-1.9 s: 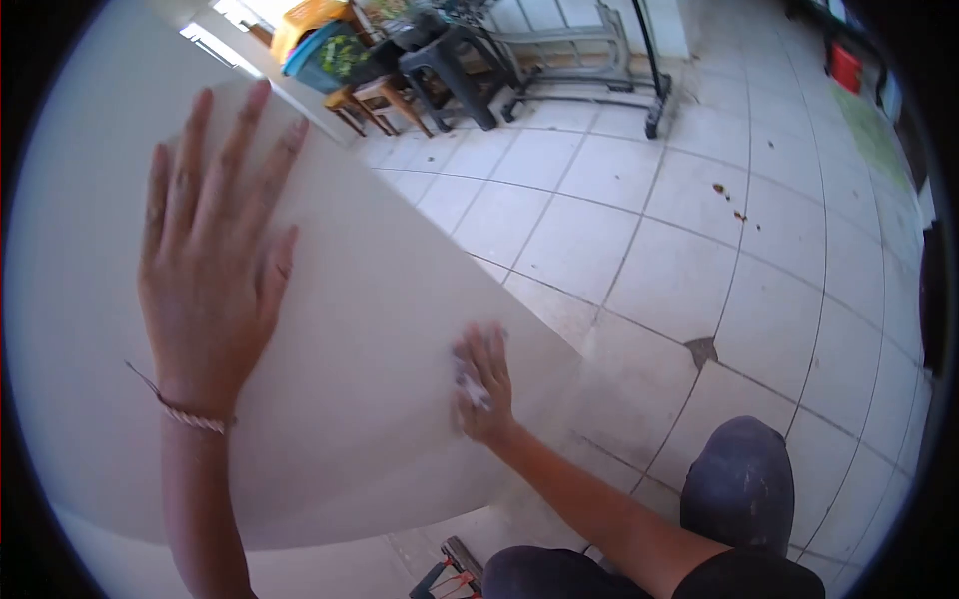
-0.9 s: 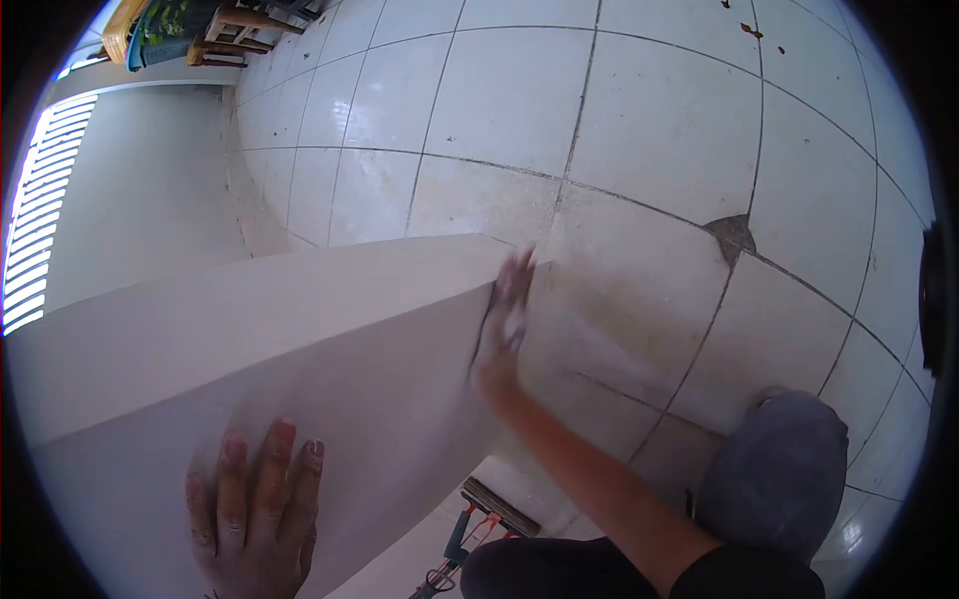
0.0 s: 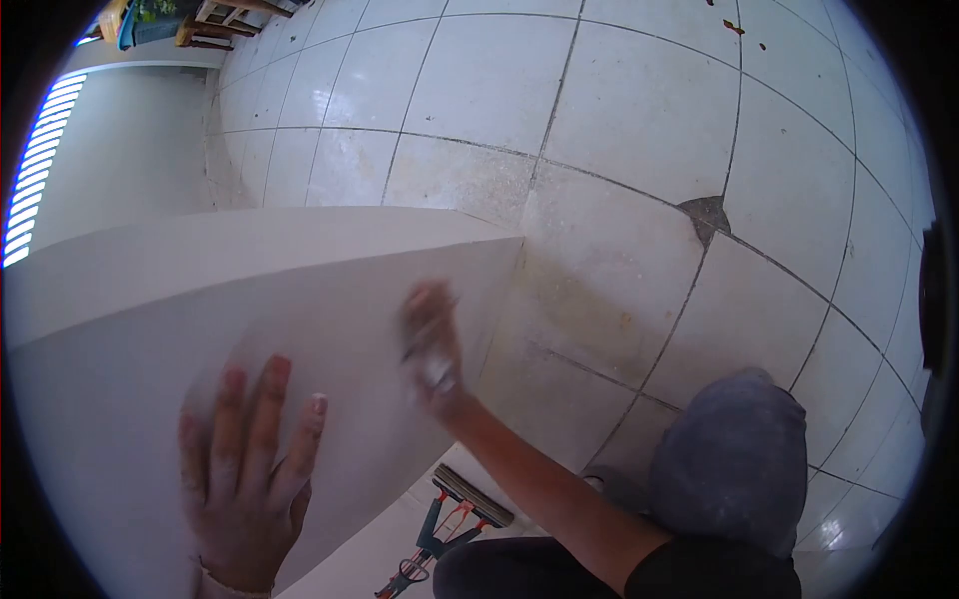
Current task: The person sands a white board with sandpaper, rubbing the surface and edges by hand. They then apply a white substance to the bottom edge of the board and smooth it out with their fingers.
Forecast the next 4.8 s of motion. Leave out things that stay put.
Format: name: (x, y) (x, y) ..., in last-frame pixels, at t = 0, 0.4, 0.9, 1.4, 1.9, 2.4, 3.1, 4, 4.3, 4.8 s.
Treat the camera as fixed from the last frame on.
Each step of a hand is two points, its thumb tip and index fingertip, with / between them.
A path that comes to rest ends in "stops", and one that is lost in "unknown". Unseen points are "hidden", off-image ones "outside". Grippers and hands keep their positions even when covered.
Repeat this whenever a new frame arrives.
folded sandpaper sheet: (424, 341) (426, 296) (478, 278) (475, 268) (501, 229) (474, 304) (488, 274) (416, 411) (375, 431) (538, 338)
left hand: (301, 457)/(305, 399) (326, 459)/(337, 406) (323, 448)/(335, 397) (340, 459)/(358, 403) (342, 461)/(350, 418) (339, 464)/(346, 423) (322, 462)/(337, 421) (323, 456)/(333, 403) (323, 454)/(332, 401) unknown
right hand: (418, 340)/(427, 292) (421, 299)/(445, 242) (458, 277)/(484, 242) (472, 248)/(511, 216) (494, 213)/(513, 187) (463, 299)/(486, 263) (468, 277)/(494, 243) (412, 407)/(443, 364) (365, 427)/(396, 382) (508, 349)/(539, 319)

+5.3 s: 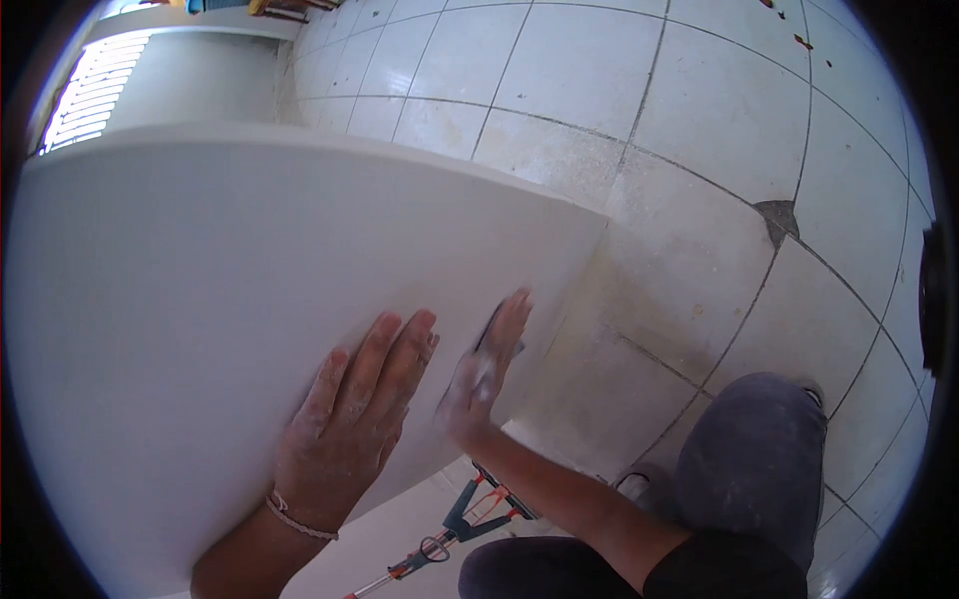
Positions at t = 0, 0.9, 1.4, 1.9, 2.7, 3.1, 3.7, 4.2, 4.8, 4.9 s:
folded sandpaper sheet: (493, 347) (606, 330) (443, 409) (417, 451) (671, 349) (408, 456) (423, 398) (454, 386) (431, 378) (396, 429)
left hand: (395, 398)/(421, 335) (393, 396)/(423, 333) (393, 398)/(422, 338) (391, 407)/(420, 343) (447, 343)/(482, 320) (451, 476)/(443, 462) (466, 479)/(437, 462) (468, 488)/(444, 464) (459, 479)/(439, 460) (453, 471)/(438, 452)
right hand: (458, 363)/(506, 314) (555, 356)/(586, 307) (423, 419)/(420, 395) (415, 452)/(396, 439) (599, 385)/(654, 347) (439, 452)/(390, 478) (442, 395)/(410, 428) (467, 395)/(439, 406) (437, 365)/(407, 396) (405, 412)/(381, 445)

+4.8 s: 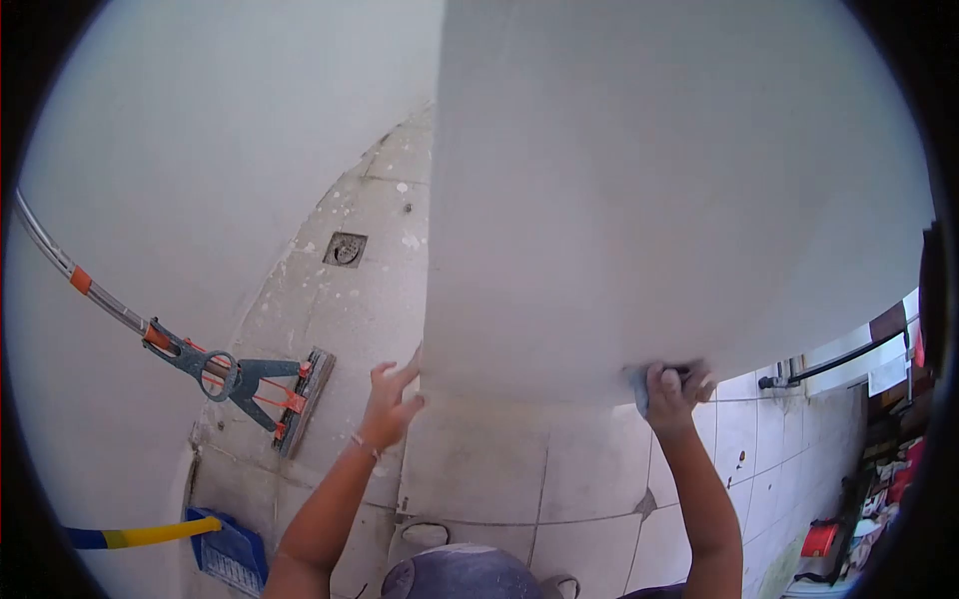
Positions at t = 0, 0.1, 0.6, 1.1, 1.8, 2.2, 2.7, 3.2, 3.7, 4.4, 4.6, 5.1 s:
folded sandpaper sheet: (659, 383) (617, 367) (632, 377) (654, 387) (598, 371) (623, 385) (727, 353) (482, 372) (473, 385) (465, 389) (524, 395) (550, 396)
left hand: (425, 399)/(429, 363) (427, 386)/(435, 357) (423, 397)/(434, 362) (423, 395)/(429, 370) (420, 391)/(434, 362) (416, 394)/(437, 352) (415, 403)/(435, 350) (413, 407)/(427, 356) (399, 413)/(420, 365) (408, 427)/(407, 393) (412, 449)/(409, 412) (433, 455)/(426, 416)
right hand: (628, 370)/(627, 362) (604, 360)/(595, 356) (609, 368)/(613, 359) (640, 374)/(631, 365) (598, 369)/(586, 359) (622, 384)/(610, 373) (703, 340)/(702, 323) (480, 375)/(443, 372) (465, 395)/(442, 378) (464, 398)/(440, 387) (524, 413)/(505, 400) (539, 411)/(512, 399)

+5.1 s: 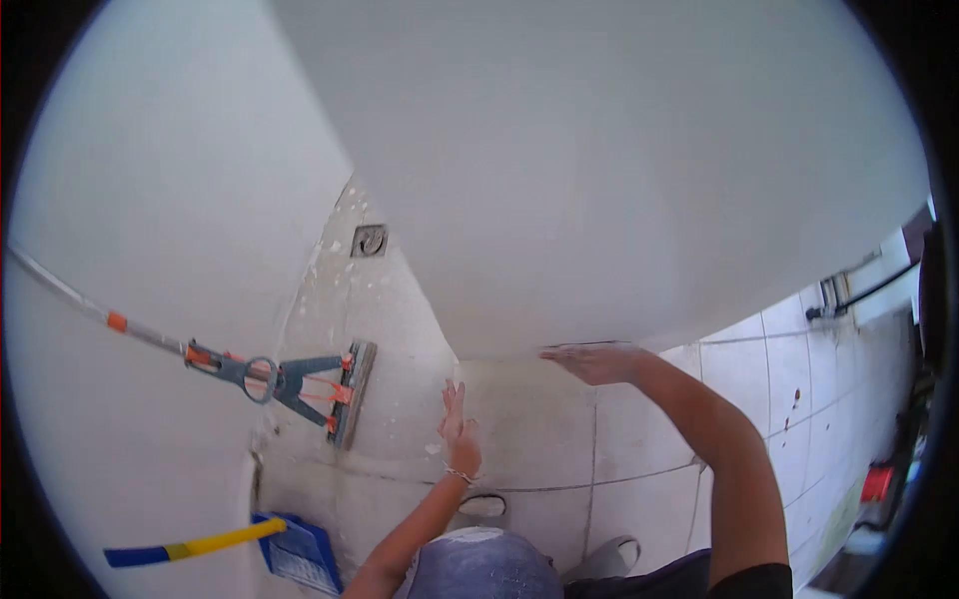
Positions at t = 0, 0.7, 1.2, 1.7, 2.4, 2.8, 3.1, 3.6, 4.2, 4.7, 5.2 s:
folded sandpaper sheet: (584, 349) (716, 367) (627, 418) (598, 396) (605, 365) (636, 355) (652, 352) (694, 340) (654, 352) (663, 351) (626, 357)
left hand: (475, 424)/(463, 386) (533, 439)/(550, 424) (526, 367)/(556, 350) (586, 395)/(585, 368) (486, 353)/(466, 346) (478, 370)/(461, 358) (469, 348)/(458, 342) (468, 369)/(450, 325) (470, 414)/(475, 352) (527, 388)/(522, 336) (623, 306)/(649, 264)
right hand: (575, 366)/(546, 357) (714, 381)/(712, 367) (640, 420)/(632, 401) (628, 395)/(614, 375) (593, 360)/(619, 357) (636, 341)/(648, 355) (654, 348)/(662, 352) (681, 323)/(700, 335) (655, 341)/(645, 342) (657, 342)/(664, 345) (634, 356)/(636, 355)

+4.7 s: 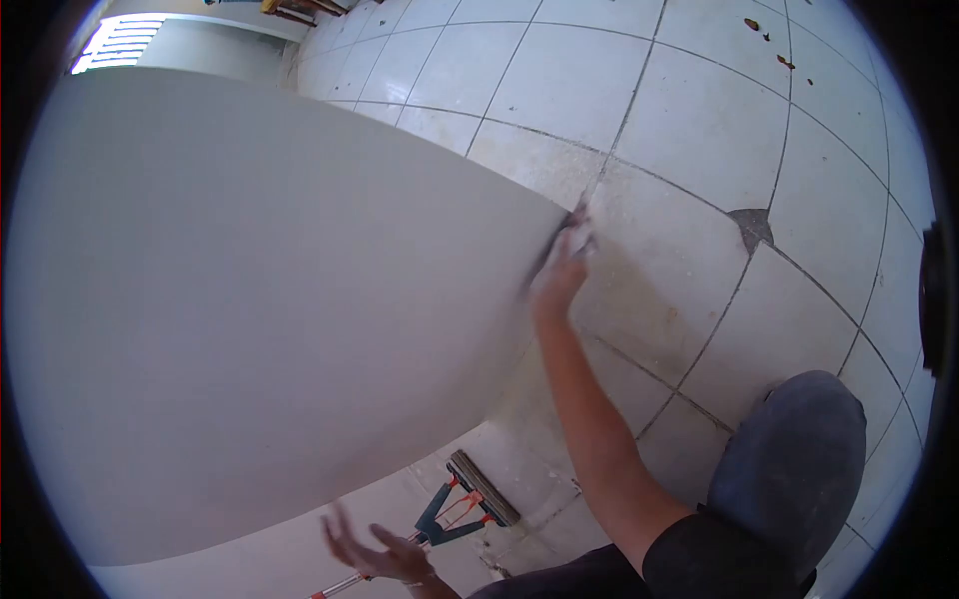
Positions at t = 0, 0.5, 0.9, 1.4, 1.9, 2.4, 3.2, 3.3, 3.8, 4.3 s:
folded sandpaper sheet: (566, 243) (525, 318) (529, 328) (525, 331) (556, 258) (575, 241) (526, 338) (521, 344) (562, 248) (538, 289)
left hand: (371, 523)/(338, 508) (347, 438)/(284, 458) (348, 437)/(284, 455) (347, 438)/(286, 454) (349, 438)/(287, 455) (352, 439)/(294, 453) (354, 438)/(298, 448) (355, 438)/(298, 448) (357, 436)/(301, 448) (357, 438)/(307, 446)
right hand: (544, 253)/(563, 233) (524, 313)/(540, 293) (525, 329)/(538, 315) (527, 328)/(530, 325) (546, 267)/(556, 256) (558, 253)/(568, 243) (530, 326)/(546, 304) (518, 347)/(535, 323) (551, 243)/(564, 229) (528, 284)/(544, 266)

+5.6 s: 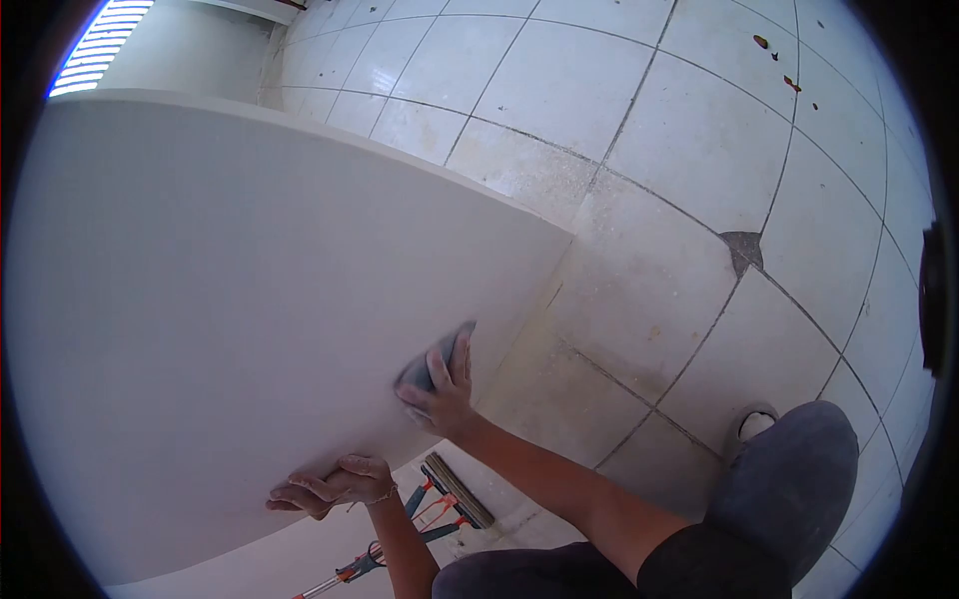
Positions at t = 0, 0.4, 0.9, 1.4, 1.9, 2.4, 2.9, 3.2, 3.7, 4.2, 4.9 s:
folded sandpaper sheet: (433, 364) (485, 311) (426, 367) hidden hidden (392, 446) (491, 463) (481, 446) (461, 432) (451, 439) (461, 423)
left hand: (335, 462)/(287, 474) (335, 462)/(287, 472) (352, 468)/(306, 487) unknown
right hand: (403, 396)/(396, 375) (460, 325)/(487, 284) (407, 392)/(385, 376) unknown

